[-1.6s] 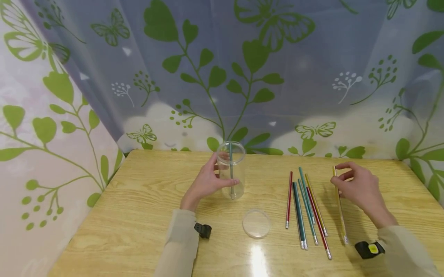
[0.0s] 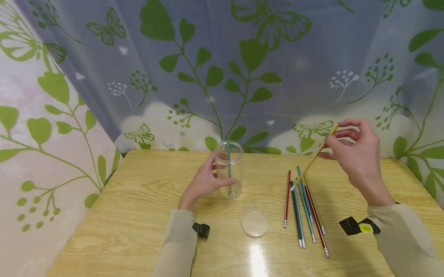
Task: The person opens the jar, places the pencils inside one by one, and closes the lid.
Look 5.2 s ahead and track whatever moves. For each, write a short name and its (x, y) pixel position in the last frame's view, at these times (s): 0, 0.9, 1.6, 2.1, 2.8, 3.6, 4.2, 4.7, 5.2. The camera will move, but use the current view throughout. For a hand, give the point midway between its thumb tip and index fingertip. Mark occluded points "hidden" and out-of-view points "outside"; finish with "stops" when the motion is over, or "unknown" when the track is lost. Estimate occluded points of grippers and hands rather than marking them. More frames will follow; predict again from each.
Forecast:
yellow pencil: (315, 156) (291, 130) (269, 125) (254, 135) (240, 151) (236, 167) (234, 169) stops
right hand: (326, 132) (310, 111) (290, 108) (266, 118) (243, 130) (235, 149) (233, 153) (237, 147) (252, 148)

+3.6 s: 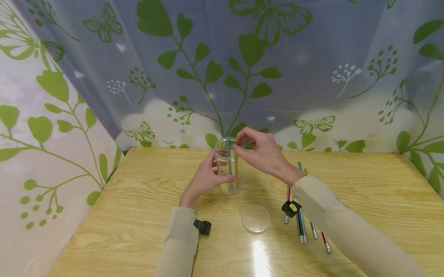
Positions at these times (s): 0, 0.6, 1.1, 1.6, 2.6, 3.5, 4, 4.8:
yellow pencil: (314, 198) (314, 198) (314, 198) (314, 198) (314, 198) (316, 200) (316, 199) (323, 197)
right hand: (235, 146) (233, 150) (237, 144) (253, 145) (297, 160) (302, 172) (303, 173) (307, 170)

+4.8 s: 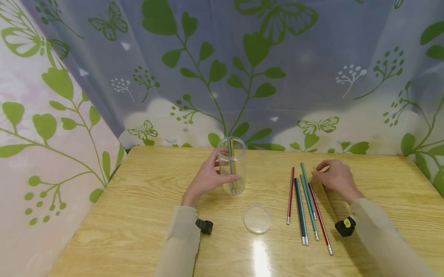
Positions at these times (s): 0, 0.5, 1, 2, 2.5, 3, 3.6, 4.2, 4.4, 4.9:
yellow pencil: (327, 198) (333, 197) (331, 193) (316, 156) (304, 138) (288, 118) (268, 110) (253, 121) (249, 129) (244, 144)
right hand: (310, 171) (317, 167) (316, 159) (320, 127) (313, 108) (300, 93) (285, 86) (261, 101) (256, 108) (247, 120)

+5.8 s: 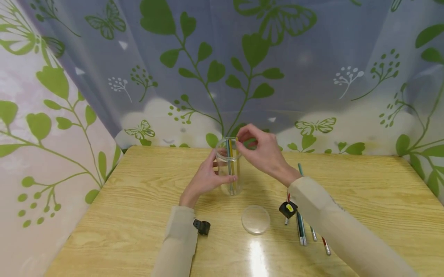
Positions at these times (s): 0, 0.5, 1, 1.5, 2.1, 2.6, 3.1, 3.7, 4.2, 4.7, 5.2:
red pencil: (325, 244) (325, 244) (325, 244) (325, 244) (325, 244) (325, 244) (325, 244) (323, 219) (328, 220) stops
right hand: (236, 141) (234, 147) (236, 144) (254, 146) (280, 155) (296, 168) (305, 183) (308, 190) (309, 189) stops

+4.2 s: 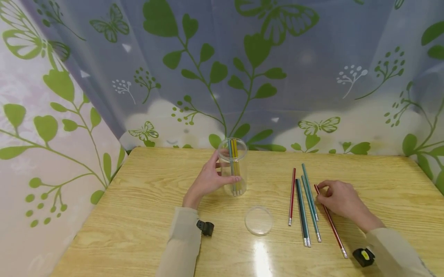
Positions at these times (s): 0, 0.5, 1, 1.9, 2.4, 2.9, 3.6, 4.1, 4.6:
red pencil: (330, 221) (332, 222) (333, 221) (340, 207) (341, 202) (338, 189) (324, 164) (310, 146) (297, 130)
right hand: (313, 190) (315, 190) (316, 189) (322, 174) (325, 168) (327, 155) (322, 132) (313, 117) (308, 106)

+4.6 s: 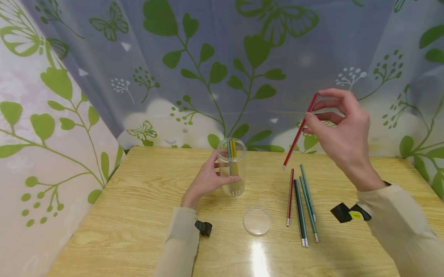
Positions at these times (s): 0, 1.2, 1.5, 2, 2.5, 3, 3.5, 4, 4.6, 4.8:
red pencil: (300, 132) (265, 117) (260, 115) (252, 121) (245, 135) (241, 151) (241, 162) (240, 166) stops
right hand: (307, 107) (276, 95) (270, 92) (258, 99) (246, 114) (239, 129) (239, 138) (237, 146) stops

